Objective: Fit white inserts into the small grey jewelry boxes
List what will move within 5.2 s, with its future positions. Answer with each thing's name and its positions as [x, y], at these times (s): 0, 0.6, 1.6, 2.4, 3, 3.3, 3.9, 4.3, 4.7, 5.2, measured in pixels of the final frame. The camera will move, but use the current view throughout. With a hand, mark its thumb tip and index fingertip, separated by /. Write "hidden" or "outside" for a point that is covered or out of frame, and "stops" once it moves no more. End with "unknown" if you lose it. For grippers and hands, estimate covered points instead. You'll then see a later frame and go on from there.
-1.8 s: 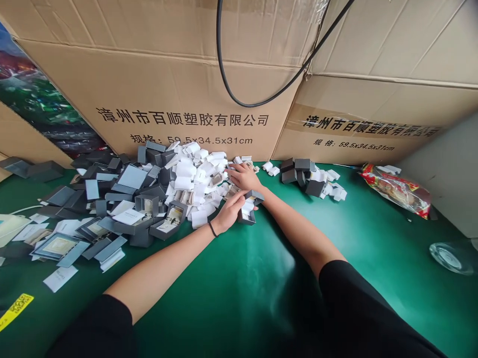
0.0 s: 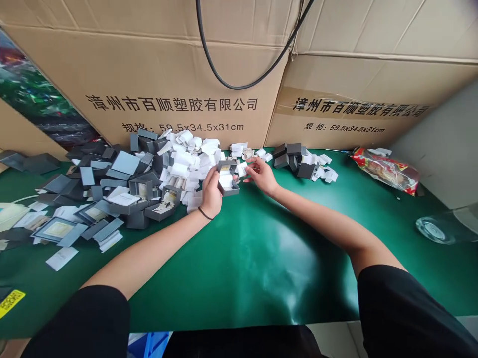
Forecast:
small grey hinged jewelry box: [228, 178] [239, 183] [245, 186] [245, 186] [245, 186] [244, 183] [240, 192] stops
small white lid insert: [242, 169] [252, 172] [244, 180] [244, 179] [242, 180] [240, 177] [242, 186] stops
white folded insert with flaps: hidden [226, 169] [226, 169] [226, 169] [226, 169] [226, 169] [226, 169] [244, 153] [257, 177] [260, 187]
left hand: [217, 170]/[222, 165] [233, 176]/[238, 173] [238, 181]/[243, 175] [238, 181]/[243, 175] [238, 181]/[243, 174] [238, 180]/[242, 173] [244, 184]/[248, 184] [243, 184]/[248, 184] [241, 182]/[246, 179] [240, 183]/[246, 180]
right hand: [245, 168]/[246, 163] [255, 169]/[257, 172] [250, 179]/[246, 179] [250, 178]/[246, 179] [249, 180]/[245, 175] [250, 182]/[241, 175] [252, 163]/[240, 159] [247, 152]/[245, 153] [260, 175]/[258, 173] [259, 181]/[251, 178]

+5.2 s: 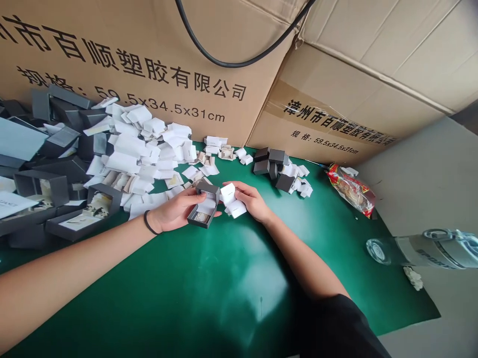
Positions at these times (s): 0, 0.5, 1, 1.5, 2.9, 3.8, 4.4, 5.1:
small grey hinged jewelry box: [204, 205] [202, 206] [200, 216] [198, 203] [197, 203] [200, 205] [199, 201] [202, 200]
white folded insert with flaps: [232, 200] [232, 206] [234, 208] [226, 188] [220, 192] [220, 195] [232, 187] [232, 187]
left hand: [208, 195]/[217, 191] [208, 196]/[217, 192] [207, 206]/[222, 202] [204, 193]/[215, 187] [202, 191]/[212, 189] [206, 195]/[213, 192] [209, 197]/[204, 189] [201, 194]/[209, 180]
right hand: [233, 194]/[224, 187] [231, 196]/[223, 192] [232, 197]/[223, 193] [228, 197]/[230, 181] [223, 203]/[227, 176] [219, 206]/[222, 181] [231, 191]/[233, 175] [235, 189]/[233, 176]

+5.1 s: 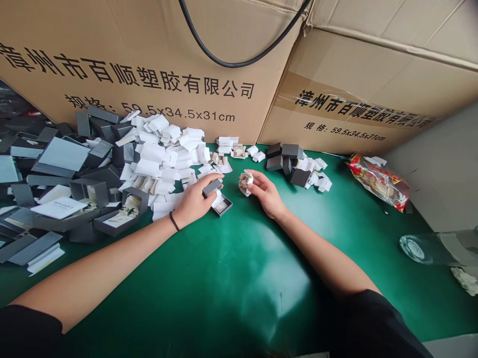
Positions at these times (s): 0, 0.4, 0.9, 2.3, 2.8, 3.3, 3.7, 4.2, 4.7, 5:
small grey hinged jewelry box: [217, 197] [223, 198] [227, 198] stops
white folded insert with flaps: [246, 183] [248, 181] [246, 182] [232, 196] [232, 193] [236, 199] stops
left hand: [216, 192]/[223, 178] [224, 202]/[225, 181] [227, 209]/[227, 177] [229, 207]/[226, 178] [228, 206]/[226, 177] [229, 209]/[230, 174] [231, 208]/[230, 174] [229, 207]/[229, 177] stops
right hand: [249, 185]/[246, 172] [249, 185]/[250, 170] [247, 186]/[249, 169] [234, 205]/[233, 198] [233, 206]/[232, 212] [227, 206]/[224, 193] [230, 205]/[225, 195] [237, 206]/[227, 197] [238, 207]/[235, 198] [239, 207]/[234, 196]

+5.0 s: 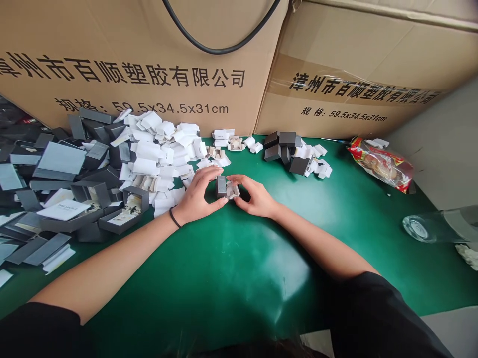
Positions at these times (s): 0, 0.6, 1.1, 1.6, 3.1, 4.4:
left hand: [226, 198]/[226, 173] [222, 193]/[226, 193] [222, 194]/[228, 193] [222, 193]/[214, 198] [224, 187]/[224, 194] [231, 201]/[224, 174]
right hand: [238, 199]/[232, 189] [230, 201]/[232, 181] [230, 199]/[232, 187] [232, 199]/[227, 189] [223, 201]/[226, 188] [227, 199]/[223, 189]

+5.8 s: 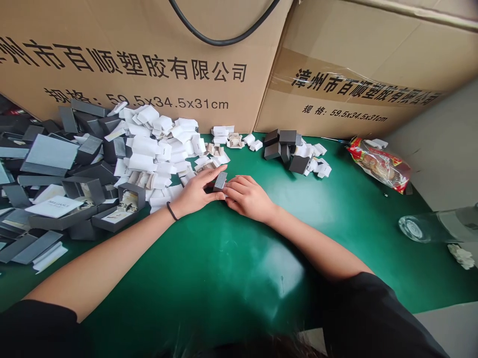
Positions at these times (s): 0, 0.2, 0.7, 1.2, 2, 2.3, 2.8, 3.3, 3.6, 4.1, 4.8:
white folded insert with flaps: hidden hidden hidden hidden hidden hidden hidden [225, 194] [226, 194] [229, 183] [236, 187]
left hand: [227, 196]/[227, 166] [226, 196]/[226, 166] [227, 194]/[227, 170] [224, 185]/[224, 177] [221, 195]/[226, 180] [219, 194]/[225, 181] [219, 192]/[222, 180] [225, 194]/[221, 181] [222, 189]/[220, 180] [219, 188]/[227, 173] [227, 196]/[230, 182]
right hand: [227, 199]/[222, 195] [225, 201]/[222, 198] [224, 201]/[221, 197] [224, 203]/[217, 195] [221, 198]/[223, 201] [224, 199]/[225, 205] [223, 208]/[220, 205] [224, 199]/[220, 187] [223, 202]/[219, 188] [231, 187]/[232, 182] [230, 188]/[233, 177]

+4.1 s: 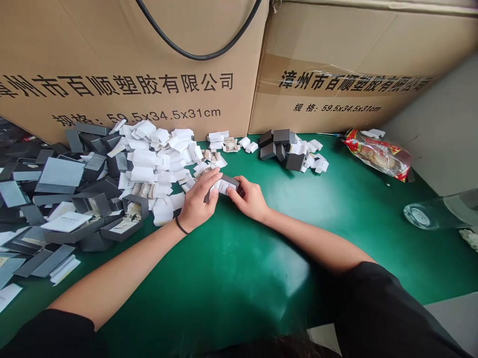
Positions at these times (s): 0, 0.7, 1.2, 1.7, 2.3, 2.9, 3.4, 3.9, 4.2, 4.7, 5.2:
small grey hinged jewelry box: [223, 187] [226, 192] [229, 195] [226, 195] [226, 198] [223, 190] [222, 189] [221, 190] [218, 188] [220, 186] [211, 178]
small white lid insert: [216, 185] hidden hidden hidden hidden hidden hidden hidden [209, 183] [215, 185] [207, 179]
white folded insert with flaps: [226, 187] [233, 190] [234, 193] [231, 195] [233, 203] [227, 194] [227, 191] [227, 192] [223, 190] [229, 186] [219, 175]
left hand: [217, 192]/[222, 178] [226, 200]/[226, 186] [234, 210]/[228, 190] [231, 203]/[224, 186] [228, 201]/[228, 183] [218, 190]/[219, 177] [219, 190]/[218, 177] [219, 187]/[219, 174] [211, 183]/[212, 174] [217, 187]/[214, 170] [219, 185]/[204, 169]
right hand: [228, 190]/[230, 185] [228, 191]/[230, 181] [227, 187]/[229, 187] [228, 185]/[227, 187] [227, 192]/[231, 194] [227, 194]/[225, 183] [228, 191]/[226, 180] [229, 188]/[226, 182] [230, 182]/[225, 179] [230, 194]/[226, 173] [227, 185]/[231, 192]

